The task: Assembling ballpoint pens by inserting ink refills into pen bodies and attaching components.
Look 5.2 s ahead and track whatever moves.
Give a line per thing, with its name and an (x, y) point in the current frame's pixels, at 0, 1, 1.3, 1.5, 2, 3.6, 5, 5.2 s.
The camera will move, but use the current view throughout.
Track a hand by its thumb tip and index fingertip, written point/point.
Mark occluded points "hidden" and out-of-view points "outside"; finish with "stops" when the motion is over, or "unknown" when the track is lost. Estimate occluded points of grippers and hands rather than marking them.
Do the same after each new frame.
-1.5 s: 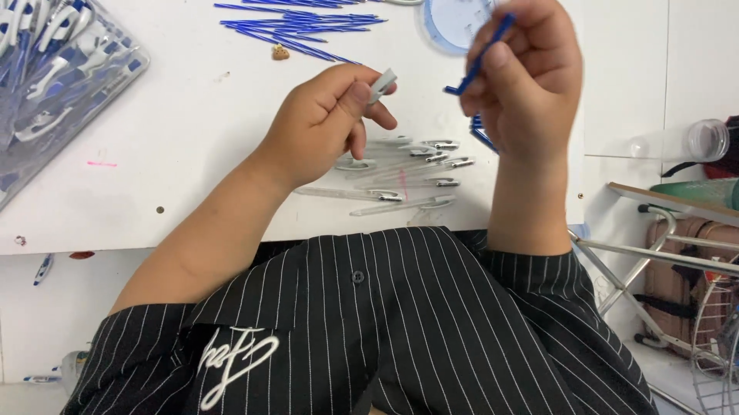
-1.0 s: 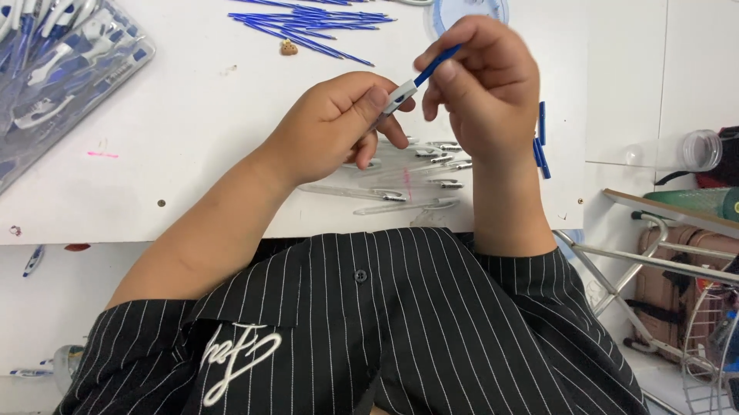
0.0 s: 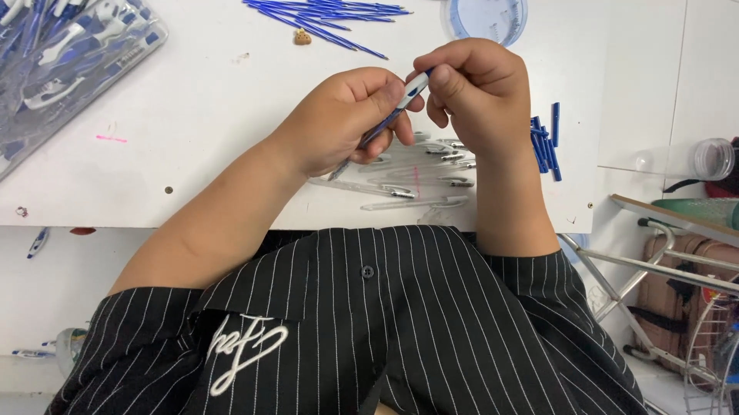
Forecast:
left hand: (403, 82)/(413, 112) (406, 88)/(406, 112) (405, 88)/(407, 116) (408, 91)/(409, 119) (405, 87)/(406, 119) (333, 35)/outside (392, 82)/(411, 78) (392, 78)/(407, 78)
right hand: (433, 66)/(423, 65) (432, 62)/(438, 75) (429, 57)/(438, 90) (427, 54)/(446, 101) (426, 64)/(438, 87) (460, 56)/(464, 55) (460, 35)/(457, 22) (462, 37)/(458, 31)

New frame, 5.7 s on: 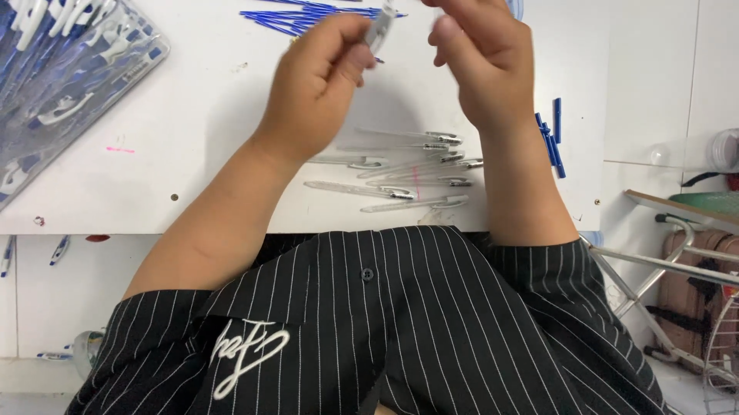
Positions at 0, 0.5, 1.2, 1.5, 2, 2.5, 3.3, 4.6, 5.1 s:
clear pen barrel with white clip: (376, 35) (362, 40) (383, 65) (382, 69) (382, 69) (380, 60) (394, 79) (385, 72) (382, 73)
blue pen plunger: hidden (492, 87) (492, 87) (492, 87) (492, 87) (492, 87) (461, 35) (428, 45) (419, 49)
thin blue ink refill: hidden (384, 59) (414, 17) (418, 20) (446, 19) (429, 23) hidden hidden hidden
left hand: (362, 50)/(375, 39) (361, 49)/(363, 35) (387, 86)/(386, 59) (387, 88)/(389, 62) (388, 90)/(390, 58) (384, 81)/(388, 48) (399, 98)/(404, 73) (382, 88)/(399, 63) (375, 85)/(389, 66)
right hand: (434, 27)/(422, 4) (406, 60)/(409, 67) (421, 39)/(412, 25) (423, 44)/(413, 37) (442, 27)/(451, 24) (459, 58)/(453, 53) (473, 24)/(478, 7) (445, 41)/(442, 36) (436, 47)/(430, 48)

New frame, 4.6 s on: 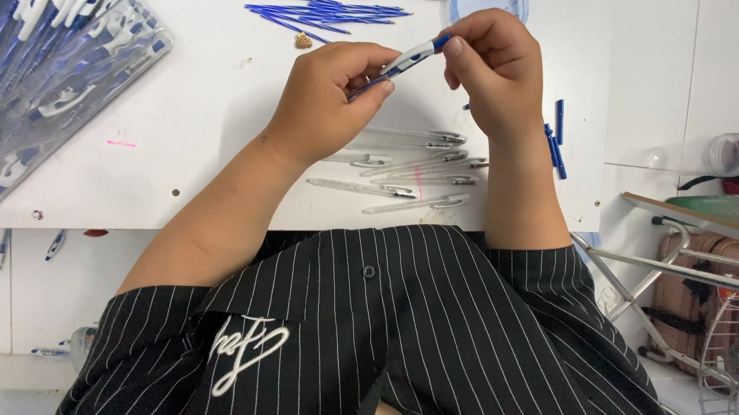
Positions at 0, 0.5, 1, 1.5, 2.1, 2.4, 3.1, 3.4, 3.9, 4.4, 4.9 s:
clear pen barrel with white clip: (413, 135) (413, 135) (413, 135) (413, 135) (380, 16) (353, 8) (393, 43) (406, 54) (412, 66) (405, 52) (358, 3)
right hand: (451, 40)/(447, 35) (441, 47)/(435, 47) (551, 0)/outside (516, 35)/(508, 37) (482, 55)/(489, 12) outside outside/(523, 5) outside (477, 6)/(466, 14) outside/(424, 4) (368, 29)/(377, 37)

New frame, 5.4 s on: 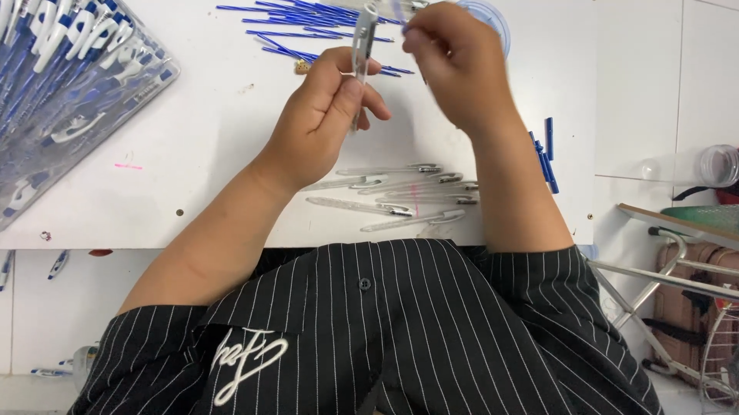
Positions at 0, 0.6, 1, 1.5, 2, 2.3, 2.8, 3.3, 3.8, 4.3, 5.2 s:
clear pen barrel with white clip: (361, 60) (392, 81) (403, 95) (411, 102) (412, 106) (410, 110) (402, 99) (402, 109) (401, 110) hidden hidden
clear pen barrel with white clip: (389, 169) (389, 169) (389, 169) (389, 169) (389, 169) (389, 169) (389, 169) (389, 169) (389, 169) (389, 169) (404, 115)
blue pen plunger: (477, 122) (477, 122) (477, 121) (477, 121) (515, 72) (483, 72) (444, 76) hidden hidden hidden hidden
thin blue ink refill: (398, 12) (465, 42) (471, 39) hidden hidden hidden hidden hidden hidden hidden hidden
left hand: (357, 85)/(377, 73) (378, 107)/(397, 100) (384, 117)/(404, 111) (385, 118)/(395, 118) (387, 124)/(404, 124) (389, 128)/(409, 126) (379, 115)/(390, 122) (378, 121)/(384, 132) (379, 122)/(383, 131) (128, 19)/(132, 5) (372, 121)/(388, 107)
right hand: (415, 36)/(407, 38) (489, 17)/(481, 21) (508, 18)/(504, 7) (473, 126)/(463, 117) (536, 55)/(543, 55) (505, 59)/(507, 55) (450, 76)/(446, 78) (447, 78)/(453, 118) (445, 66)/(455, 123) (537, 50)/(522, 70) (424, 115)/(423, 106)

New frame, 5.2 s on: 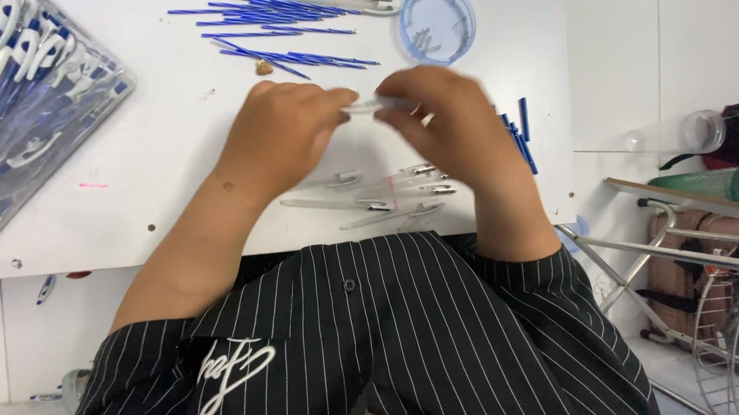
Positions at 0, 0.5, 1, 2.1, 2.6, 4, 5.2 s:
clear pen barrel with white clip: (367, 107) (346, 75) (353, 84) (360, 103) (360, 94) (329, 57) (356, 72)
thin blue ink refill: hidden hidden hidden hidden hidden (354, 65) (407, 22)
left hand: (336, 116)/(351, 101) (329, 102)/(326, 96) (330, 104)/(332, 107) (337, 118)/(346, 105) (335, 116)/(347, 102) (311, 86)/(319, 78) (332, 104)/(349, 96)
right hand: (387, 106)/(385, 97) (444, 43)/(433, 50) (455, 36)/(446, 40) (445, 31)/(432, 31) (449, 24)/(435, 20) (364, 61)/(373, 63) (387, 54)/(381, 36)

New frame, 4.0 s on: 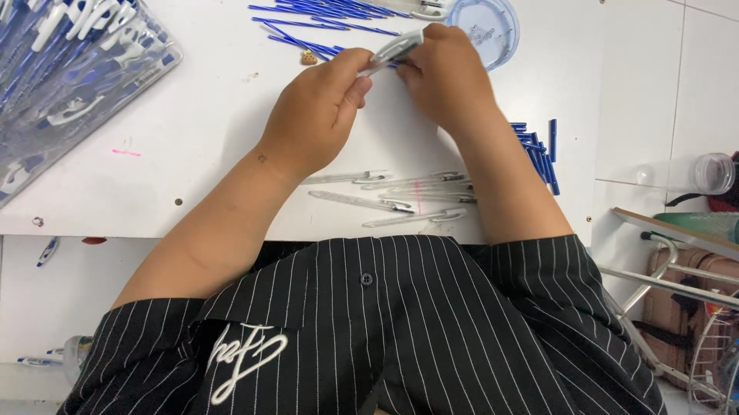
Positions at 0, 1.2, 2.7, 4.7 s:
clear pen barrel with white clip: (383, 55) (410, 73) (407, 95) hidden
thin blue ink refill: (395, 66) (473, 30) hidden hidden
left hand: (363, 81)/(370, 75) (382, 101)/(398, 95) (384, 115)/(390, 112) outside
right hand: (406, 63)/(414, 66) (448, 59)/(444, 41) (492, 60)/(486, 57) (408, 159)/(403, 136)

